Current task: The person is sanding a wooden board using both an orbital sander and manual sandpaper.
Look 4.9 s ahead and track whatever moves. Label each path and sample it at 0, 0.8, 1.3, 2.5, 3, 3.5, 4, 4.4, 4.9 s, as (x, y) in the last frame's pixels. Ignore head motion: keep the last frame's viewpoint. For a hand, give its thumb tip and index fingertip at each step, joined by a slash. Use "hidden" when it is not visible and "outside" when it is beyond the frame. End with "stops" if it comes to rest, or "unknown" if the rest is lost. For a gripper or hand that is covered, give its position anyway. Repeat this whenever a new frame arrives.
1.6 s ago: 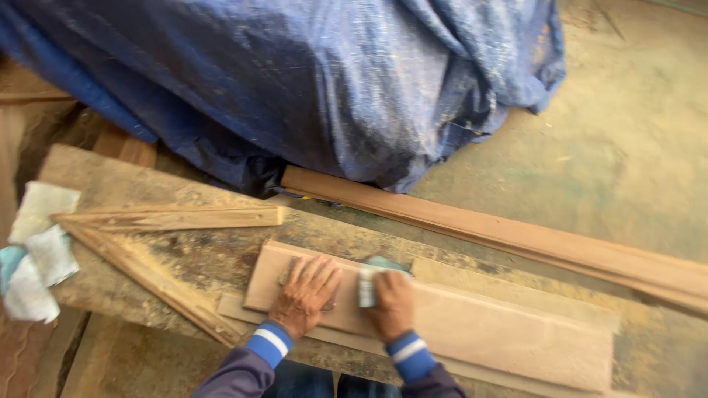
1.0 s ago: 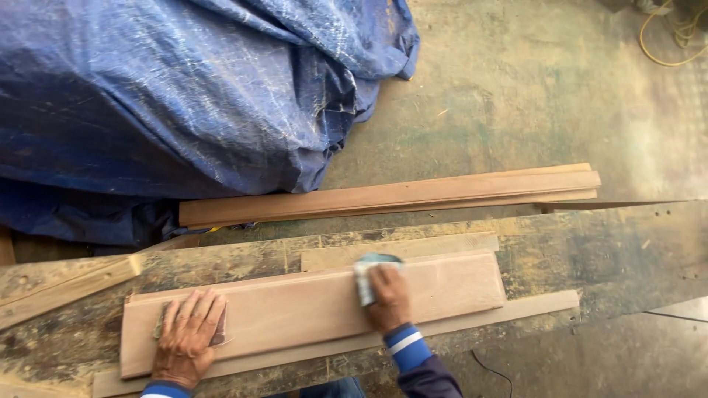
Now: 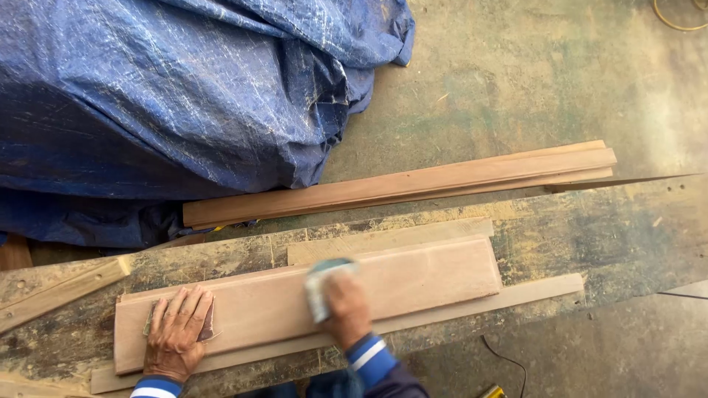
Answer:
blue-white folded sandpaper: (327, 283) (392, 295) (291, 303) (400, 288) (372, 292) (386, 291) (408, 284) (355, 302) (367, 298)
reddish-brown sandpaper piece: (181, 317) (176, 312) (178, 314) (180, 313) (240, 292) (220, 285) (226, 283) (238, 283) (238, 285)
left hand: (187, 331)/(208, 294) (183, 319)/(204, 291) (191, 322)/(207, 295) (178, 320)/(201, 288) (254, 299)/(263, 271) (230, 283)/(238, 265) (233, 288)/(242, 264) (233, 295)/(255, 264) (237, 292)/(256, 264)
right hand: (340, 302)/(336, 276) (381, 298)/(391, 288) (301, 327)/(290, 299) (378, 297)/(391, 279) (364, 298)/(373, 284) (386, 299)/(395, 283) (401, 291)/(413, 280) (359, 303)/(369, 291) (369, 307)/(372, 292)

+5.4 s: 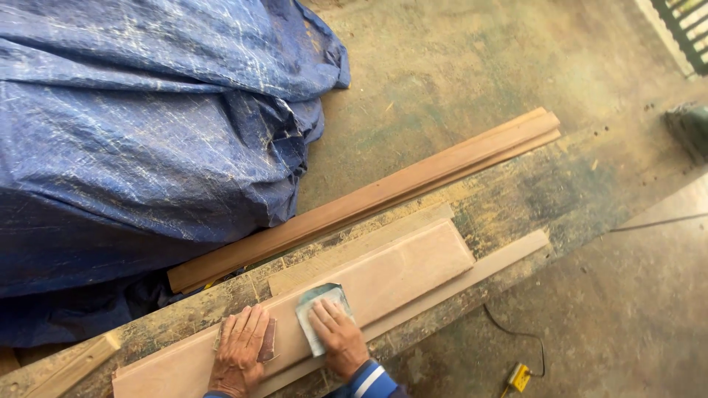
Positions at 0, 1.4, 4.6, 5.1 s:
blue-white folded sandpaper: (321, 312) (495, 225) outside outside
reddish-brown sandpaper piece: (252, 337) (395, 278) hidden hidden
left hand: (252, 345)/(265, 309) (397, 285)/(397, 251) unknown
right hand: (346, 323)/(330, 297) (493, 228)/(490, 232) outside outside

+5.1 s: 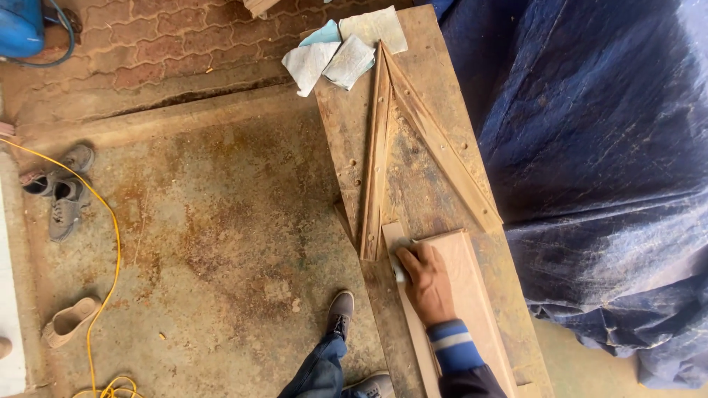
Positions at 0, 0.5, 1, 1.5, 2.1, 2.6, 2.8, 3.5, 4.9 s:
blue-white folded sandpaper: (400, 263) (414, 295) (428, 327) (449, 386) outside outside outside outside outside
reddish-brown sandpaper piece: hidden hidden (478, 278) (472, 277) (467, 272) (469, 268) (477, 294) (505, 371) outside
right hand: (410, 273)/(401, 256) (458, 375)/(452, 363) (437, 332)/(431, 315) (449, 394)/(443, 368) outside/(448, 391) outside outside outside outside

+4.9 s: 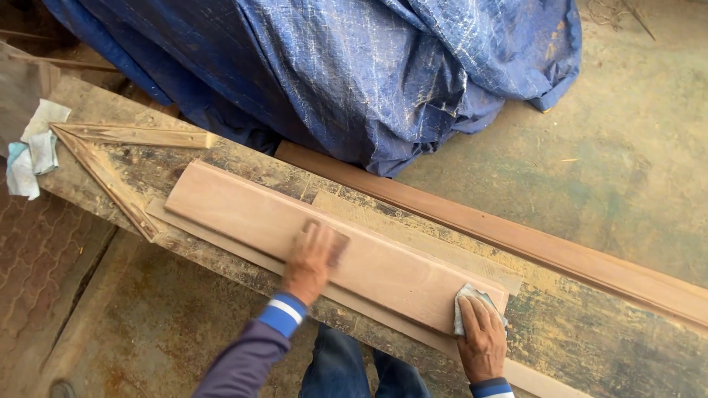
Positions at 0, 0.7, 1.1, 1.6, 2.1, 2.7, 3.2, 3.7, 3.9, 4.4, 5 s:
blue-white folded sandpaper: (476, 306) (485, 302) (562, 327) (571, 352) (457, 303) (320, 263) (314, 262) (452, 315) stops
reddish-brown sandpaper piece: (325, 243) (366, 257) (348, 246) (400, 272) (335, 276) (202, 225) (205, 223) (322, 272) (352, 283) (330, 280) (289, 254)
left hand: (343, 260)/(346, 241) (378, 270)/(384, 246) (370, 257)/(358, 236) (409, 279)/(412, 260) (331, 284)/(345, 268) (194, 240)/(213, 213) (205, 241)/(216, 212) (317, 283)/(340, 272) (348, 291)/(369, 280) (328, 295)/(350, 279) (286, 273)/(308, 254)
right hand: (468, 328)/(463, 298) (481, 332)/(474, 296) (551, 343)/(553, 323) (561, 357)/(567, 347) (454, 318)/(450, 295) (316, 282)/(316, 259) (316, 280)/(318, 257) (427, 328)/(443, 300) (428, 327)/(441, 300) (434, 328)/(442, 298) (435, 333)/(441, 299)

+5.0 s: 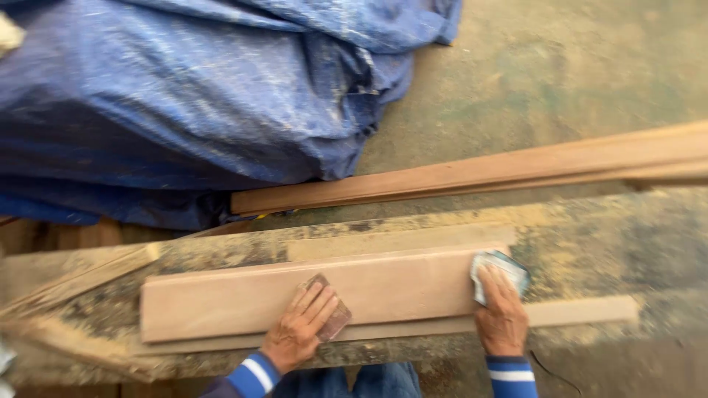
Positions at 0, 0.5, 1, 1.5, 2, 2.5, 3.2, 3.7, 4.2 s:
blue-white folded sandpaper: (498, 274) (513, 264) (354, 261) (355, 292) (372, 297) (288, 268) (238, 254) (207, 261) (281, 255)
reddish-brown sandpaper piece: (324, 306) (256, 294) (170, 303) (172, 298) (169, 302) (194, 319) (187, 328) (186, 329) (169, 329)
left hand: (331, 326)/(343, 297) (271, 300)/(276, 283) (178, 323)/(169, 286) (181, 318)/(175, 280) (177, 323)/(173, 286) (196, 334)/(188, 300) (196, 342)/(186, 313) (196, 342)/(188, 314) (181, 344)/(169, 315)
right hand: (494, 300)/(483, 267) (482, 290)/(479, 267) (343, 283)/(342, 261) (349, 304)/(348, 284) (382, 316)/(371, 291) (301, 295)/(274, 274) (240, 277)/(223, 264) (212, 263)/(199, 262) (298, 262)/(275, 251)

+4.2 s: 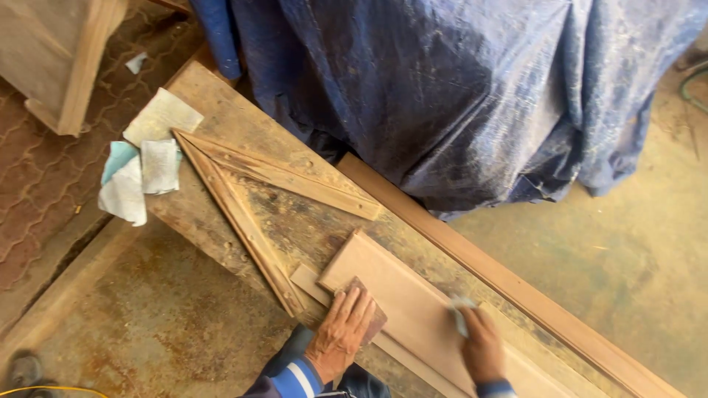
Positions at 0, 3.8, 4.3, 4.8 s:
blue-white folded sandpaper: (461, 313) hidden hidden (527, 376)
reddish-brown sandpaper piece: (361, 310) (364, 251) (379, 259) (475, 361)
left hand: (362, 330)/(372, 301) (375, 252)/(364, 232) (392, 260)/(389, 239) (479, 386)/(489, 348)

